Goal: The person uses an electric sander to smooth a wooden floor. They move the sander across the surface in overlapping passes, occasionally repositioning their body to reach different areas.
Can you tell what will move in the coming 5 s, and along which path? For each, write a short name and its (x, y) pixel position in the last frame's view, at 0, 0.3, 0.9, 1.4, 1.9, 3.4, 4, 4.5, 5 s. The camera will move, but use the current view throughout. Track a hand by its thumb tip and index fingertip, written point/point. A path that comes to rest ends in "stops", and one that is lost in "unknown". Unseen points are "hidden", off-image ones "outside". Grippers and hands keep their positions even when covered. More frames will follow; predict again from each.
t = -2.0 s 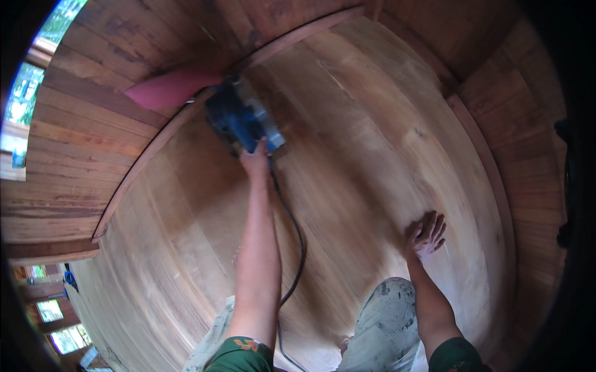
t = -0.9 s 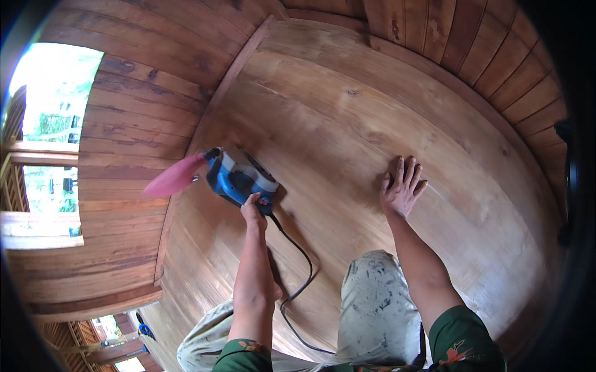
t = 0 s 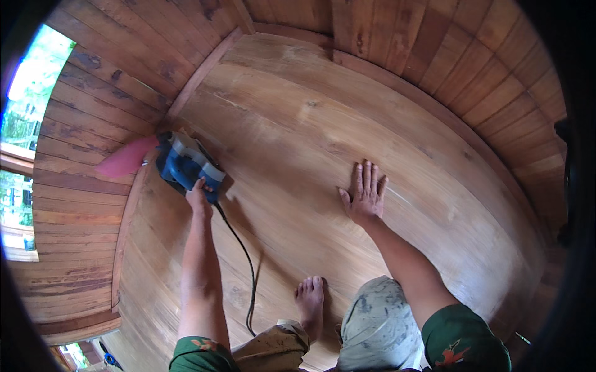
blue belt sander with pink dust bag: (188, 166) (190, 162) (187, 161) (195, 159) (185, 189) (147, 217) (130, 217) (124, 215) (128, 195)
left hand: (203, 178)/(201, 181) (203, 174)/(202, 178) (200, 166)/(200, 171) (210, 175)/(209, 175) (217, 204)/(213, 208) outside outside outside unknown
right hand: (345, 190)/(360, 165) (372, 217)/(375, 187) (433, 325)/(441, 318) (464, 330)/(463, 324) (256, 284)/(268, 252) (165, 232)/(174, 232) (141, 234)/(150, 232) (137, 228)/(141, 224) (141, 215)/(145, 215)

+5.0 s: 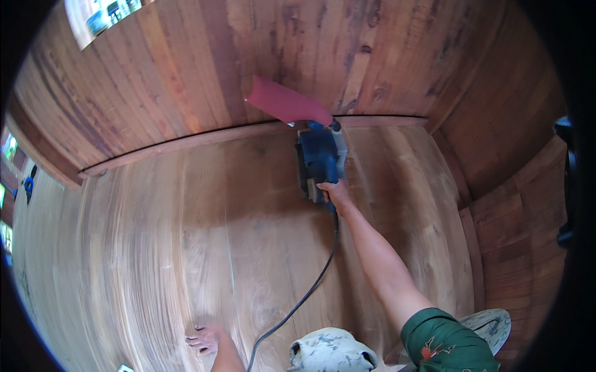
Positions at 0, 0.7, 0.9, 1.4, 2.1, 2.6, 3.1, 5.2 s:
blue belt sander with pink dust bag: (320, 161) (325, 157) (322, 156) (320, 153) (333, 179) (339, 201) (324, 156) (320, 164)
right hand: (318, 184)/(323, 189) (322, 181)/(326, 187) (319, 180)/(323, 185) (315, 173)/(320, 178) (330, 204)/(336, 210) (337, 235)/(342, 239) (323, 179)/(326, 185) (322, 190)/(324, 194)

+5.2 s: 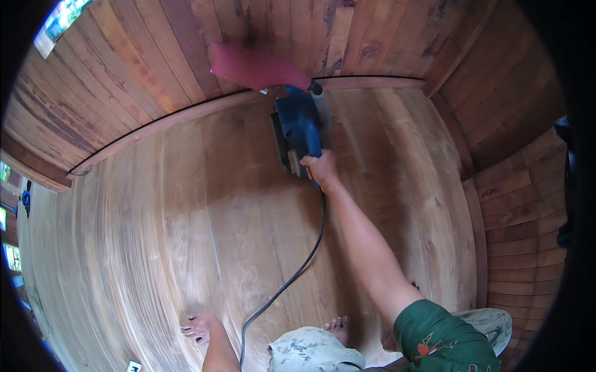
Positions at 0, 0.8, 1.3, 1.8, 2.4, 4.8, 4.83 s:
blue belt sander with pink dust bag: (300, 131) (321, 191) (294, 119) (295, 124) (323, 204) (322, 120) (322, 120)
right hand: (303, 160)/(307, 165) (320, 228)/(323, 227) (296, 148)/(299, 152) (295, 153)/(298, 154) (316, 243)/(320, 241) (317, 146)/(321, 151) (317, 147)/(321, 151)

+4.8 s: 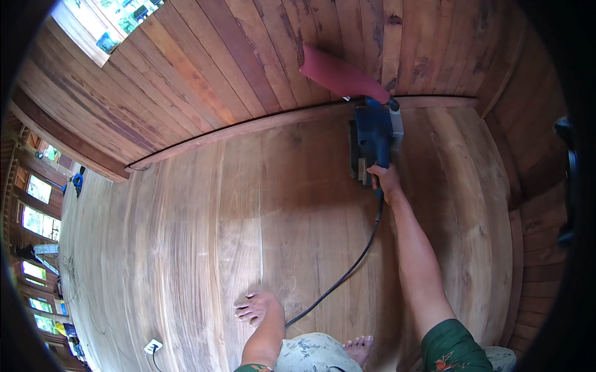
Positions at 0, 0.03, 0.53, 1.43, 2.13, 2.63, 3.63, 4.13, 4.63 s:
blue belt sander with pink dust bag: (375, 141) (375, 142) (364, 141) (357, 147) (377, 150) (364, 150) (361, 209) (356, 157) (360, 158)
right hand: (369, 168)/(372, 172) (369, 168)/(372, 173) (358, 169)/(362, 173) (359, 172)/(362, 179) (372, 178)/(376, 183) (359, 177)/(363, 182) (351, 246)/(356, 248) (352, 186)/(356, 192) (356, 188)/(360, 194)

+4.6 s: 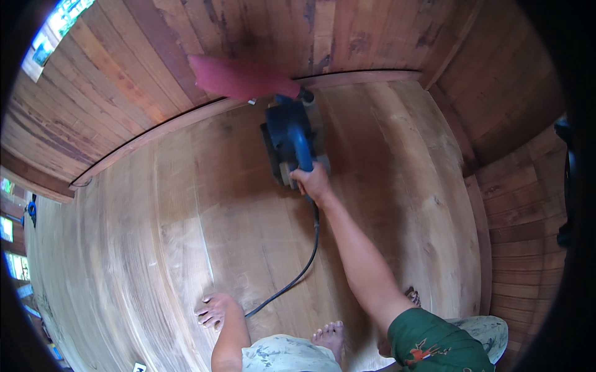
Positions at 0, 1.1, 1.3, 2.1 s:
blue belt sander with pink dust bag: (293, 140) (280, 127) (283, 139) (263, 200)
right hand: (293, 173)/(298, 178) (281, 153)/(288, 161) (284, 166)/(291, 174) (253, 246)/(261, 244)

